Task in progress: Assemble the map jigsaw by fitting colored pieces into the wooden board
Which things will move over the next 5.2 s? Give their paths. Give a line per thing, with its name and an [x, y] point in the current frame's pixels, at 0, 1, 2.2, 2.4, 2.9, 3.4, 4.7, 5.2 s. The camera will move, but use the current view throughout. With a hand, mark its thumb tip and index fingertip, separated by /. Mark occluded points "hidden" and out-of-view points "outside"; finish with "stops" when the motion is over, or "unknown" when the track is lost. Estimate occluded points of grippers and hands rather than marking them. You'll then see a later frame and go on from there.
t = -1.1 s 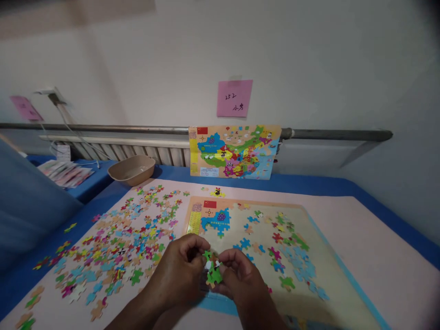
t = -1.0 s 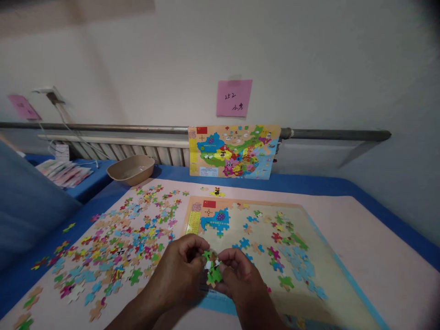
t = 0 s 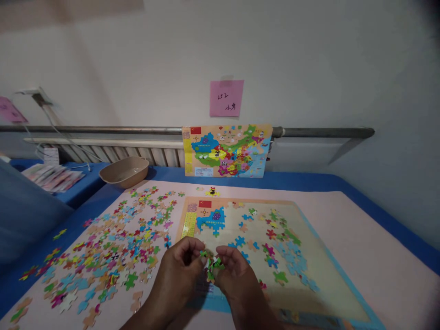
right hand: [212, 268]/[217, 251] [215, 263]/[217, 247] [203, 260]/[209, 261] [205, 259]/[211, 267] [205, 256]/[212, 264] [206, 261]/[210, 267] stops

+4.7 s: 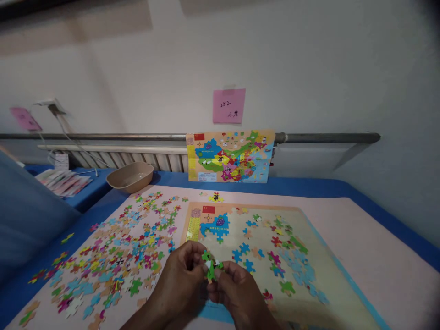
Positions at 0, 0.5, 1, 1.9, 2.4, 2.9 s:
left hand: [205, 263]/[206, 254] [218, 265]/[210, 259] unknown
right hand: [210, 264]/[213, 273] [209, 267]/[213, 273] [210, 265]/[213, 273] [213, 262]/[214, 269] [210, 265]/[215, 264] [211, 266]/[217, 263]

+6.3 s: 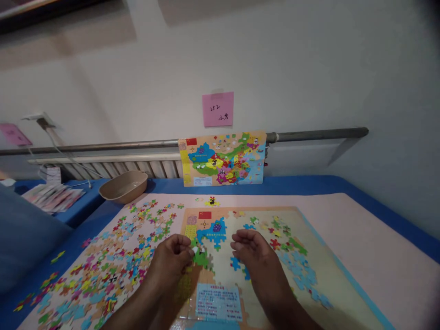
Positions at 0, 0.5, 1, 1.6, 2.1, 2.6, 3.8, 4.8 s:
small green and white jigsaw piece: [195, 246] [206, 241] [212, 249] [209, 252] [210, 252] hidden [203, 244] [198, 250]
green jigsaw piece with white and black marking: [201, 258] [213, 251] [216, 261] [213, 265] [214, 267] [218, 265] [221, 264] [216, 272]
left hand: [198, 249]/[189, 246] [206, 243]/[199, 238] [209, 253]/[206, 245] [208, 253]/[205, 246] [208, 254]/[206, 249] unknown
right hand: [232, 241]/[235, 236] [226, 243]/[225, 240] [217, 255]/[217, 249] [214, 262]/[214, 256] [213, 262]/[214, 257] [217, 259]/[221, 255] [220, 256]/[223, 254] [215, 267]/[217, 260]

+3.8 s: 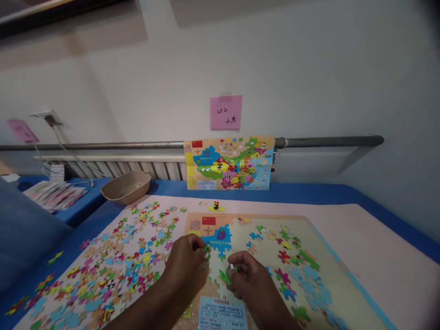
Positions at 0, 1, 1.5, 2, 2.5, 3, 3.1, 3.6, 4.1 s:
small green and white jigsaw piece: [207, 252] [202, 259] [205, 265] [208, 271] [210, 277] [209, 277] [210, 277] [210, 277] [215, 275]
green jigsaw piece with white and black marking: [226, 275] [221, 284] [215, 294] [215, 297] [216, 293] [215, 293] [215, 293] [216, 294] [222, 291]
right hand: [226, 267]/[228, 264] [220, 278]/[222, 271] [214, 289]/[216, 280] [210, 288]/[216, 282] [212, 285]/[217, 278] [211, 284]/[217, 279] [212, 285]/[217, 279] [210, 285]/[216, 279] [224, 279]/[225, 272]

